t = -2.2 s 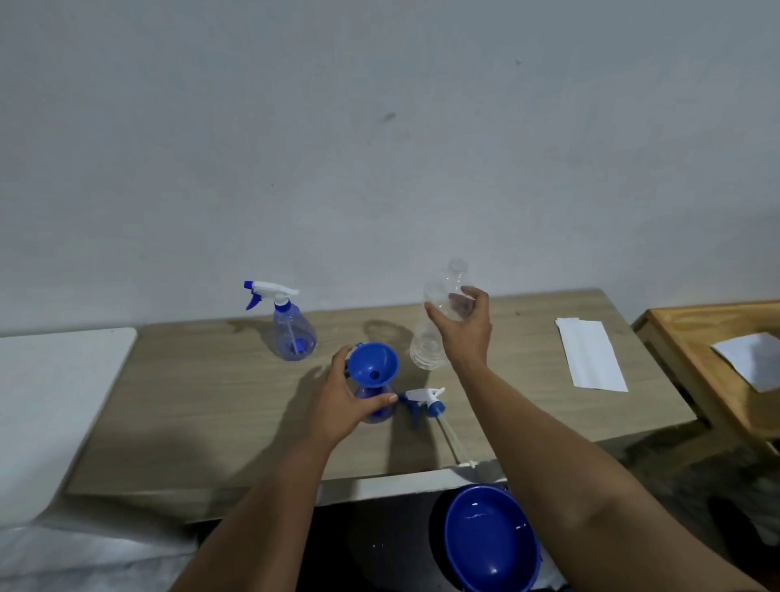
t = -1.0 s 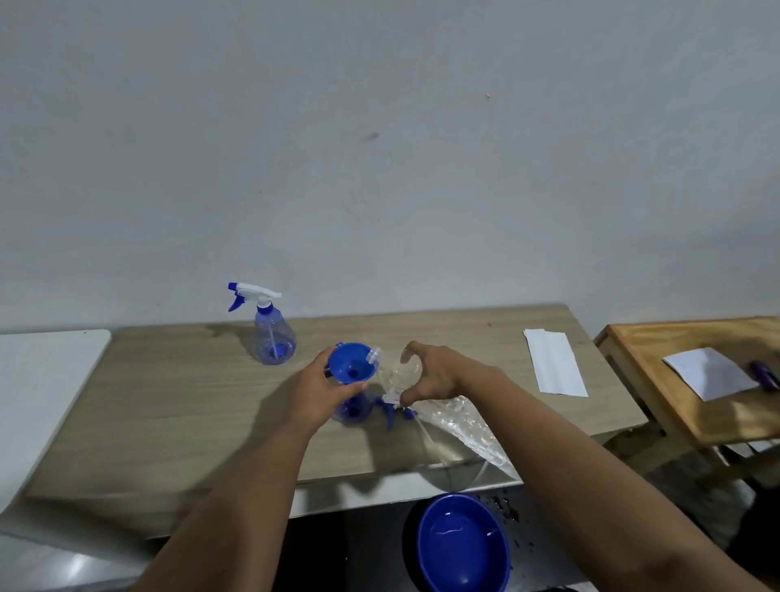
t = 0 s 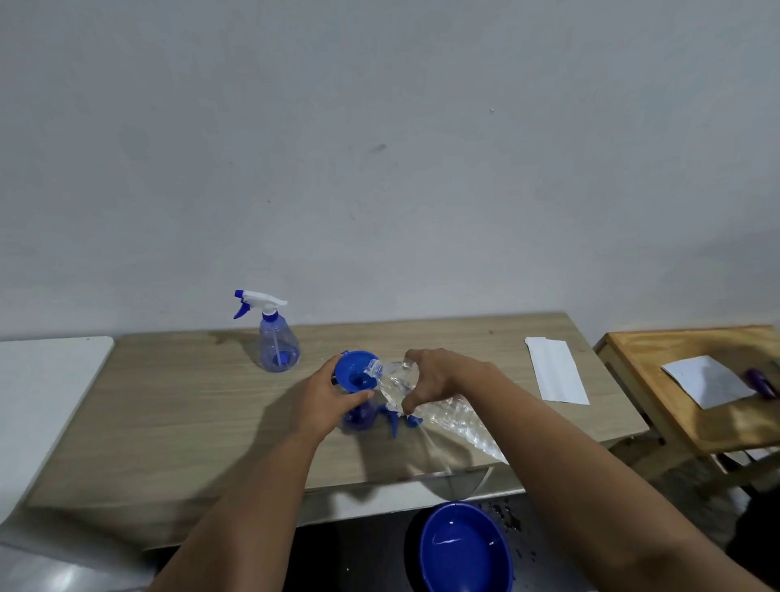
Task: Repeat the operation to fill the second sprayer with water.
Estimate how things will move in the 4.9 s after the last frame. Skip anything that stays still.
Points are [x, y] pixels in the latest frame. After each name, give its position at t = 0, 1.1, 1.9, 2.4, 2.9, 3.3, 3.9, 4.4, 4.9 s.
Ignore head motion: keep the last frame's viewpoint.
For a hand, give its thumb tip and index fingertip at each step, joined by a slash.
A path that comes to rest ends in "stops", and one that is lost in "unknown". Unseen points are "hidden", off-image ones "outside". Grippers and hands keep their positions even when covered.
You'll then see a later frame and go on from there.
clear plastic water bottle: [441, 408] [428, 322] stops
blue funnel: [357, 371] [357, 373] [357, 377] [343, 385] [376, 360] [362, 372] [356, 374] stops
white and blue trigger spray head: [399, 419] [399, 419] [399, 419] [399, 419] [399, 419] [399, 419] [393, 395] [363, 332] [347, 391]
left hand: [374, 396]/[352, 360] [372, 421]/[360, 404] [376, 417]/[360, 402] [366, 427]/[355, 408] [364, 431]/[357, 406] [361, 432]/[350, 403] [362, 435]/[351, 403] [361, 435]/[353, 404] [354, 436]/[348, 415]
right hand: [405, 408]/[407, 362] [413, 308]/[444, 282] [352, 380]/[373, 336] [334, 409]/[355, 370] [367, 377]/[389, 357] [357, 383]/[380, 362] [405, 405]/[414, 406] [362, 349]/[362, 336] [350, 410]/[346, 397]

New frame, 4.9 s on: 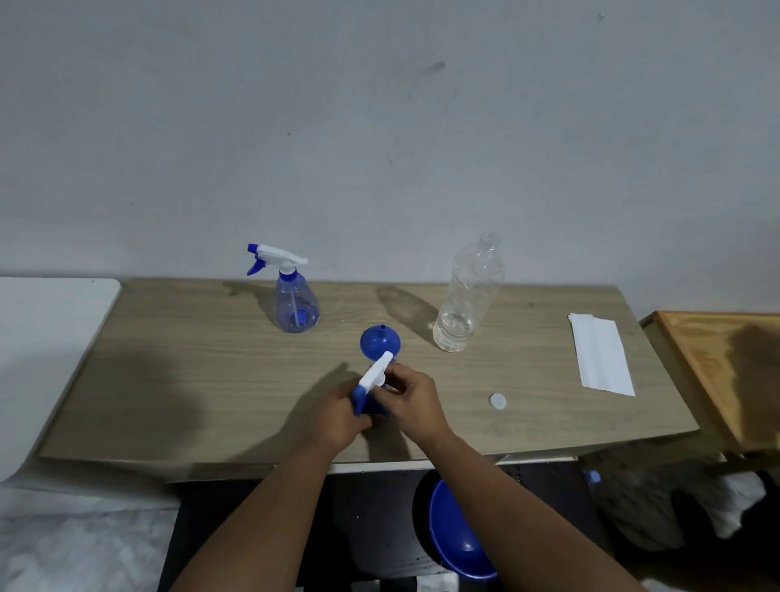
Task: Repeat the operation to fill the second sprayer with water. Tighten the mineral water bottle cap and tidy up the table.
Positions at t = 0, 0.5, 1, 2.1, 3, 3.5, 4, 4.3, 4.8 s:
round dark blue spray bottle: [375, 408] [372, 406] [371, 408] [329, 430] [324, 452] [290, 430] [195, 315] [204, 301] [222, 318]
white and blue trigger spray head: [374, 376] [375, 375] [375, 376] [277, 375] [258, 398] [222, 367] [134, 253] [164, 253] [191, 270]
left hand: [378, 419]/[372, 395] [371, 417]/[369, 394] [362, 415]/[362, 396] [255, 417]/[229, 392] [217, 414]/[178, 388] [240, 448]/[213, 393] [214, 341]/[191, 311] [193, 296]/[198, 295] [211, 329]/[201, 313]
right hand: [375, 391]/[371, 376] [374, 398]/[384, 380] [372, 395]/[372, 378] [272, 387]/[279, 389] [257, 413]/[269, 407] [224, 378]/[227, 363] [141, 285]/[174, 265] [188, 284]/[200, 275] [220, 320]/[219, 294]

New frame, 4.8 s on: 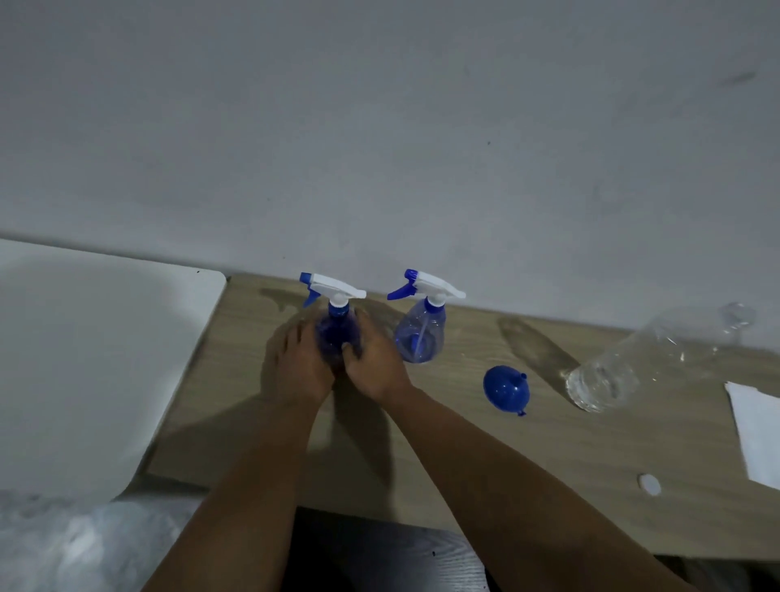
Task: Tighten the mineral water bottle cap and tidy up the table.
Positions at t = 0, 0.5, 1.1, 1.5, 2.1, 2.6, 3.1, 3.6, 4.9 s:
clear plastic water bottle: [654, 359] [654, 359] [662, 362] [679, 365] [679, 371] [684, 371] [695, 374] [681, 367] [621, 299]
blue funnel: [506, 388] [506, 388] [506, 388] [506, 388] [506, 388] [506, 388] [506, 388] [524, 390] [519, 330]
white and blue trigger spray head: [331, 288] [316, 285] stops
white bottle cap: [650, 485] [650, 485] [650, 484] [777, 363] outside outside outside [771, 320] [688, 242]
left hand: [334, 352]/[320, 330] [504, 423]/[489, 388] [751, 401]/[671, 310] [766, 395]/[695, 315] [745, 390]/[681, 313] [738, 389]/[683, 318] [747, 390]/[684, 316] [574, 420]/[518, 356] [553, 370]/[528, 337]
right hand: [348, 346]/[347, 314] [549, 438]/[544, 421] [649, 485]/[636, 472] [748, 367]/[745, 353] [742, 325]/[730, 296] [732, 326]/[750, 320] [734, 328]/[757, 328] [654, 407]/[696, 361] [616, 371]/[651, 336]

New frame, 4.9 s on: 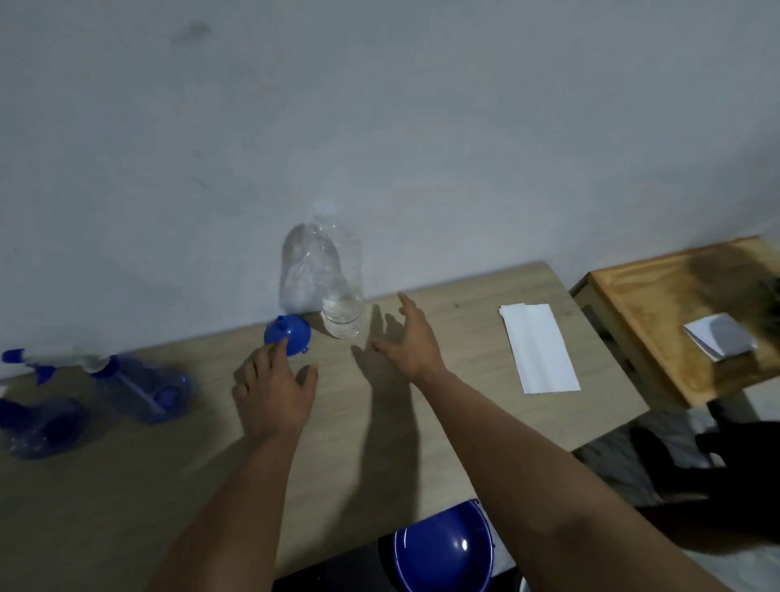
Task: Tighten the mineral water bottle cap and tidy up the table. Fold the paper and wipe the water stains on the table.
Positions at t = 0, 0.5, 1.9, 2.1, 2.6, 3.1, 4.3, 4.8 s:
white paper towel: [539, 348] [539, 348] [532, 357] [535, 364] [531, 363] [508, 375] outside outside
left hand: [313, 370]/[281, 344] [505, 384]/[496, 345] [488, 357]/[497, 339] [494, 365]/[503, 348] [488, 362]/[495, 343] [475, 360]/[475, 326] outside outside
right hand: [370, 347]/[402, 297] [555, 381]/[555, 365] [568, 401]/[567, 381] [559, 396]/[560, 374] [548, 399]/[552, 387] [527, 370]/[529, 367] [66, 528]/[61, 514] outside/[39, 495]

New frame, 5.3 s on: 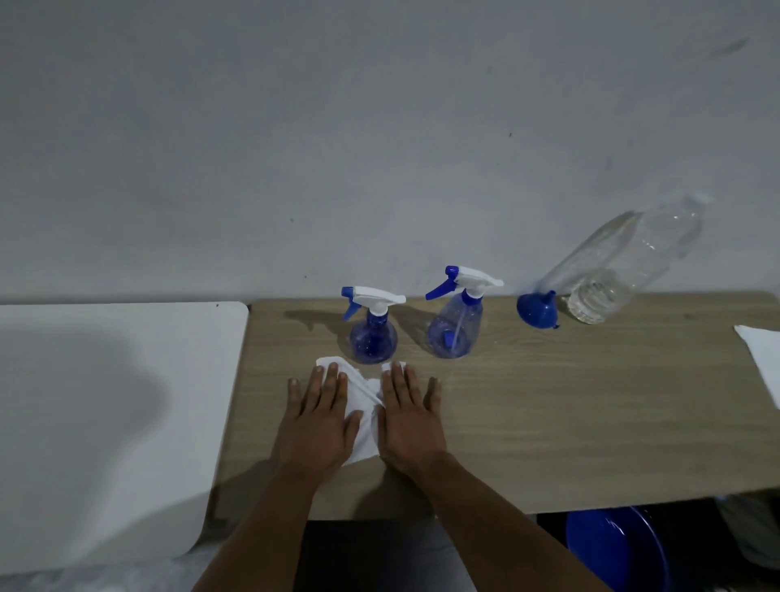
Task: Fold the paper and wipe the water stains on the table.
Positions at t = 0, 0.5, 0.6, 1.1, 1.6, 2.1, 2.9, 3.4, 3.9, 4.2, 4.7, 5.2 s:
white paper towel: [362, 409] [365, 410] [366, 408] [419, 403] [512, 381] [566, 358] [642, 355] [679, 397] [590, 422] [469, 405] [292, 418] [277, 438]
left hand: [355, 413]/[336, 382] [359, 418]/[346, 386] [364, 420]/[351, 385] [418, 412]/[400, 379] [514, 399]/[492, 368] [579, 370]/[549, 340] [647, 369]/[628, 340] [683, 418]/[666, 382] [588, 445]/[573, 404] [463, 429]/[448, 389] [284, 446]/[269, 420] [270, 447]/[254, 410]
right hand: [377, 406]/[389, 370] [368, 420]/[371, 381] [373, 416]/[377, 380] [432, 410]/[429, 373] [524, 389]/[512, 356] [584, 367]/[567, 336] [655, 362]/[647, 334] [695, 413]/[686, 385] [600, 440]/[599, 403] [474, 432]/[482, 391] [304, 462]/[313, 407] [285, 443]/[287, 398]

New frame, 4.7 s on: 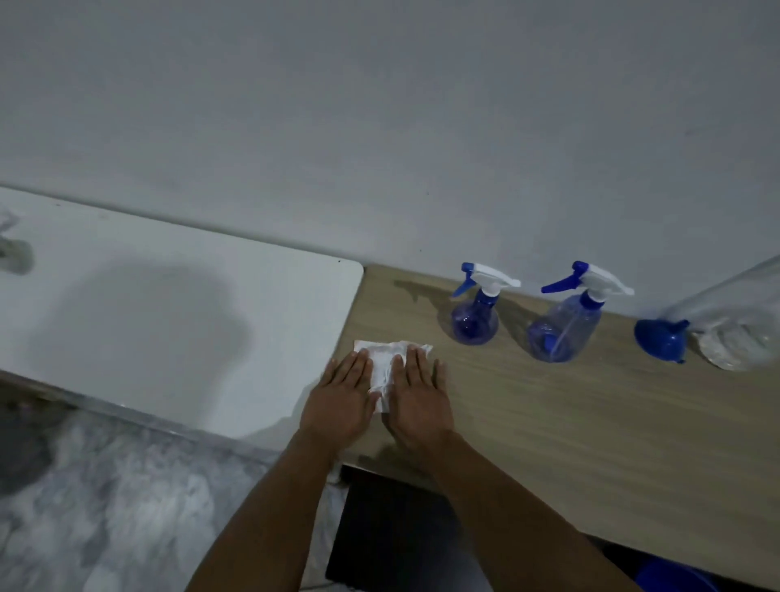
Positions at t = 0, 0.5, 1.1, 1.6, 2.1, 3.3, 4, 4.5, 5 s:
white paper towel: [384, 372] [370, 384] [413, 448] [601, 517] outside outside outside outside outside
left hand: [375, 393]/[363, 368] [363, 389]/[355, 355] [408, 460]/[394, 420] [602, 537]/[581, 490] outside/[771, 499] [779, 509]/[767, 464] outside outside outside
right hand: [386, 414]/[402, 369] [378, 389]/[384, 354] [427, 462]/[429, 427] [618, 546]/[619, 503] outside [779, 518]/outside outside outside outside

